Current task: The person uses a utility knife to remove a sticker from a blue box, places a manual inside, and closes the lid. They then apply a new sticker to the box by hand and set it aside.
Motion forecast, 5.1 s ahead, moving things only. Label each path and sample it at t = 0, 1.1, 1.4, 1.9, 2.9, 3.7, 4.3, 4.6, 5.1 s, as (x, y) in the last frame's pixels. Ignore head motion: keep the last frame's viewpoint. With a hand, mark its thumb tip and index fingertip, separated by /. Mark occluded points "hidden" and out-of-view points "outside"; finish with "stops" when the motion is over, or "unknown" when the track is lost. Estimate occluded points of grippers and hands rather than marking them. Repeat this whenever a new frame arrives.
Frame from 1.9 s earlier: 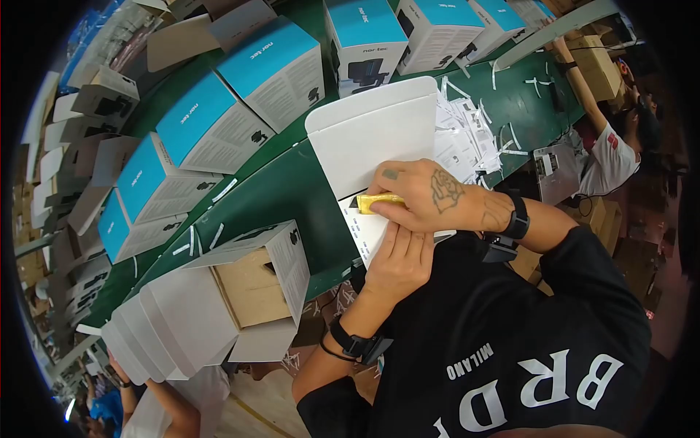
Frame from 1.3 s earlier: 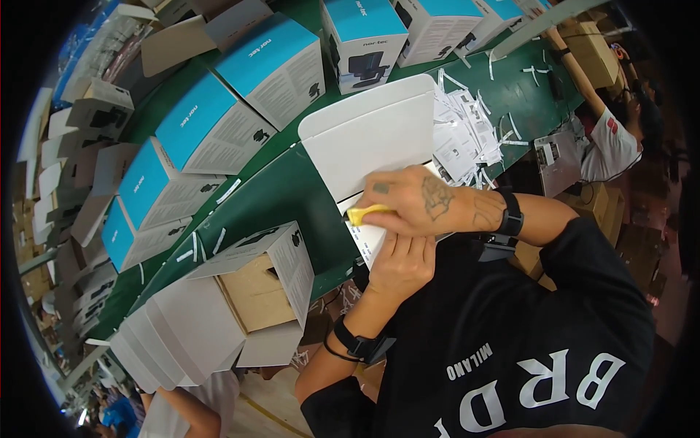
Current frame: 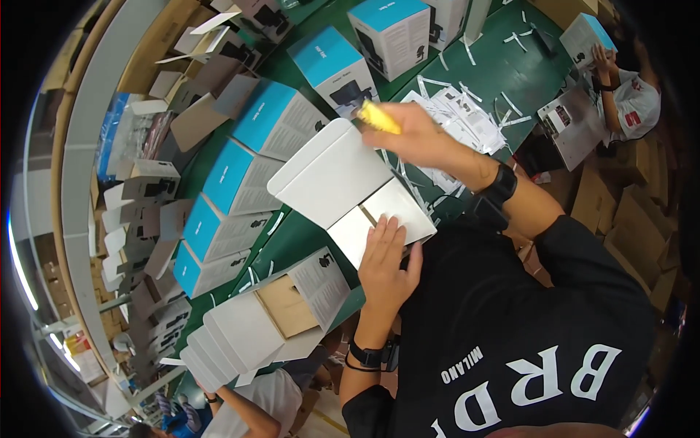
yellow utility knife: (378, 117) (446, 228) (443, 223) (461, 227) (474, 156) stops
blue and white product box: (377, 219) (389, 224) (390, 219) (391, 218) (389, 213) (396, 212) (395, 199) (395, 198) (399, 190)
left hand: (417, 251)/(404, 228) (400, 252)/(376, 220) (404, 248)/(388, 217) (405, 245)/(381, 216) (414, 242)/(388, 209) (432, 262)/(419, 236) (400, 255)/(363, 223) (398, 258)/(365, 223) (427, 234)/(392, 190)
right hand: (371, 128)/(369, 116) (448, 237)/(448, 238) (445, 230)/(445, 235) (450, 225)/(448, 212) (427, 211)/(388, 167) (445, 229)/(407, 198) (440, 233)/(411, 206) (441, 230)/(411, 205) (435, 236)/(411, 216)

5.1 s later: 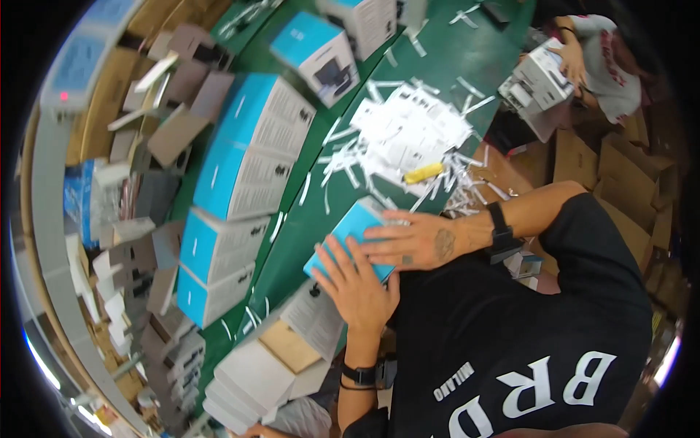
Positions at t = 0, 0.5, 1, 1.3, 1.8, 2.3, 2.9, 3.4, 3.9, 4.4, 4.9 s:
blue and white product box: (352, 243) (368, 242) (357, 259) (320, 273) (187, 217) (187, 218) (186, 193) stops
blue and white product box: (199, 109) (199, 109) (199, 109) (199, 109) hidden hidden (391, 20) (301, 263) (299, 258) (330, 253) (327, 247)
white folded manual: hidden hidden hidden hidden hidden hidden hidden hidden (398, 124) (422, 68) (338, 275)
left hand: (390, 269)/(347, 240) (382, 270)/(327, 227) (374, 294)/(346, 239) (348, 301)/(298, 263) (173, 271)/(177, 251) (174, 273)/(177, 253) (210, 239)/(168, 266) (345, 284)/(325, 280) (316, 295)/(309, 295) (331, 310)/(276, 316) (345, 312)/(289, 310)
right hand: (397, 269)/(370, 261) (390, 273)/(363, 266) (411, 250)/(388, 260) (389, 199)/(367, 209) (213, 77)/(210, 66) outside (390, 9)/(383, 10) (375, 263)/(357, 259) (400, 133)/(402, 116) (443, 79)/(439, 64) (361, 286)/(348, 276)

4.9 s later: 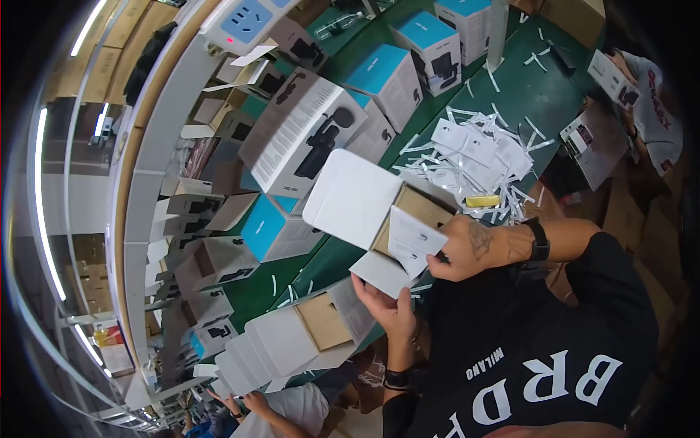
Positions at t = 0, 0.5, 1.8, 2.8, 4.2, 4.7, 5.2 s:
yellow utility knife: (481, 201) (481, 201) (481, 201) (481, 201) (407, 256) (387, 251) (434, 203)
blue and white product box: (407, 224) (402, 231) (406, 232) (395, 249) (382, 265) (377, 268) (373, 272)
white folded manual: (416, 241) (372, 264) (338, 255) hidden hidden hidden hidden
left hand: (406, 287)/(354, 271) (396, 293)/(354, 278) (394, 299)/(352, 281) (424, 275)/(396, 242) (413, 285)/(380, 255) unknown
right hand: (433, 256)/(424, 244) (410, 275)/(382, 256) (382, 275)/(372, 259) (435, 229)/(428, 209) (411, 254)/(424, 245) (400, 248)/(393, 242) (436, 211)/(434, 197)

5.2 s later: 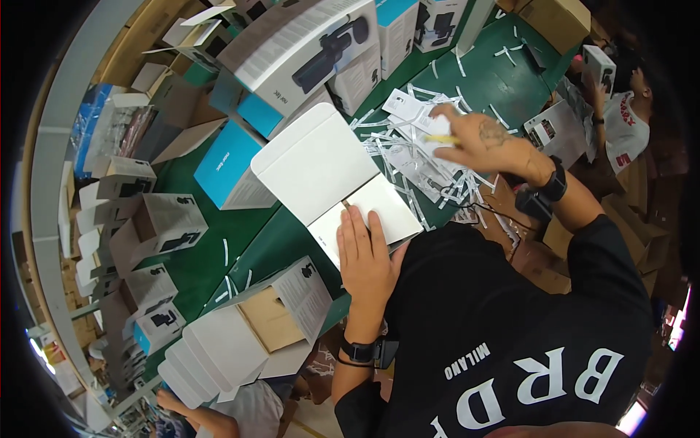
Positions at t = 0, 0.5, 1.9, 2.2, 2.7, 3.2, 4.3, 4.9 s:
yellow utility knife: (442, 139) (339, 219) (321, 270) (308, 247) (393, 100) (429, 242) (432, 247) (427, 259)
blue and white product box: (365, 219) (361, 228) (347, 224) (358, 223) (360, 234) (355, 249) (354, 244) (344, 246)
white adhesive backing strip: hidden hidden hidden hidden hidden (357, 274) (368, 271) (359, 289)
left hand: (405, 238)/(373, 211) (403, 240)/(376, 228) (394, 255)/(374, 249) (394, 260)/(379, 248) (399, 263)/(380, 247) (374, 263)/(367, 241) (369, 262)/(365, 240) (377, 266)/(359, 240)
right hand: (442, 148)/(439, 135) (340, 218)/(349, 208) (329, 275)/(314, 247) (320, 250)/(318, 236) (377, 117)/(374, 99) (416, 271)/(410, 252) (426, 259)/(423, 249) (414, 269)/(412, 261)

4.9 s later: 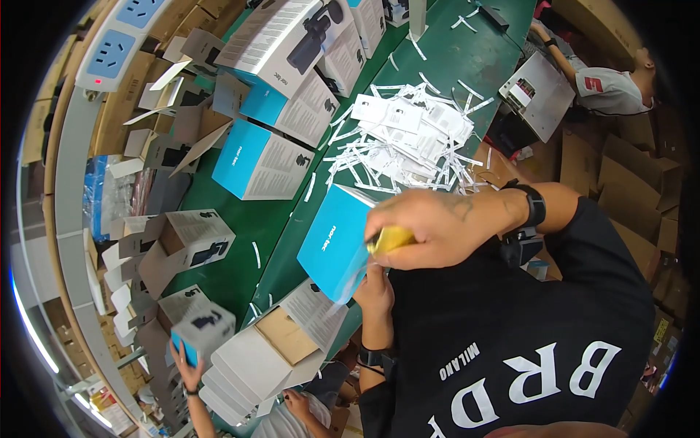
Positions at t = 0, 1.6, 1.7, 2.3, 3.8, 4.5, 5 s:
yellow utility knife: (390, 239) (386, 171) stops
blue and white product box: (341, 241) (339, 256) (341, 255) (337, 250) (343, 241) (239, 175) (243, 174)
blue and white product box: (208, 115) (208, 115) (208, 115) (208, 115) (208, 115) (198, 128) (196, 258)
left hand: (372, 252)/(354, 233) (381, 264)/(355, 243) (382, 265)/(357, 244) (349, 287)/(327, 271) (348, 280)/(319, 231) (259, 172)/(214, 185) (262, 278)/(267, 246)
right hand: (386, 249)/(384, 242) (357, 247)/(323, 232) (369, 255)/(333, 239) (387, 247)/(345, 244) (295, 110)/(278, 101) (164, 121)/(157, 120) (249, 355)/(232, 353)

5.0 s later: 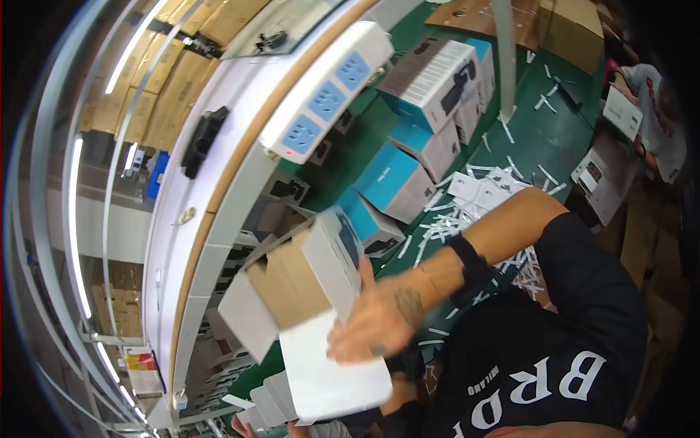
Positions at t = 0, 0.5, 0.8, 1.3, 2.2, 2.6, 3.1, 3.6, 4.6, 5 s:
yellow utility knife: (472, 237) (472, 237) (472, 237) (472, 237) (472, 237) (469, 240) (465, 245) (432, 300) (417, 300) (440, 274)
blue and white product box: (304, 279) (406, 301) (403, 307) (416, 294) (414, 306) (410, 315) (409, 323) (404, 327) (404, 325) (396, 332)
white folded manual: hidden hidden hidden (499, 163) (386, 338) hidden hidden hidden hidden hidden
left hand: (366, 305)/(368, 284) (452, 354)/(428, 329) (397, 362)/(393, 342) (409, 334)/(395, 323) (388, 343)/(394, 333) (386, 338)/(377, 321) (435, 341)/(402, 311) (438, 347)/(406, 316) (441, 342)/(408, 312) (433, 343)/(413, 327)
right hand: (358, 350)/(343, 348) (418, 383)/(411, 379) (460, 251)/(460, 247) (501, 179)/(508, 169) (425, 346)/(421, 340) (432, 276)/(431, 249) (466, 254)/(472, 244) (436, 304)/(440, 298) (421, 305)/(424, 297) (445, 273)/(445, 255)

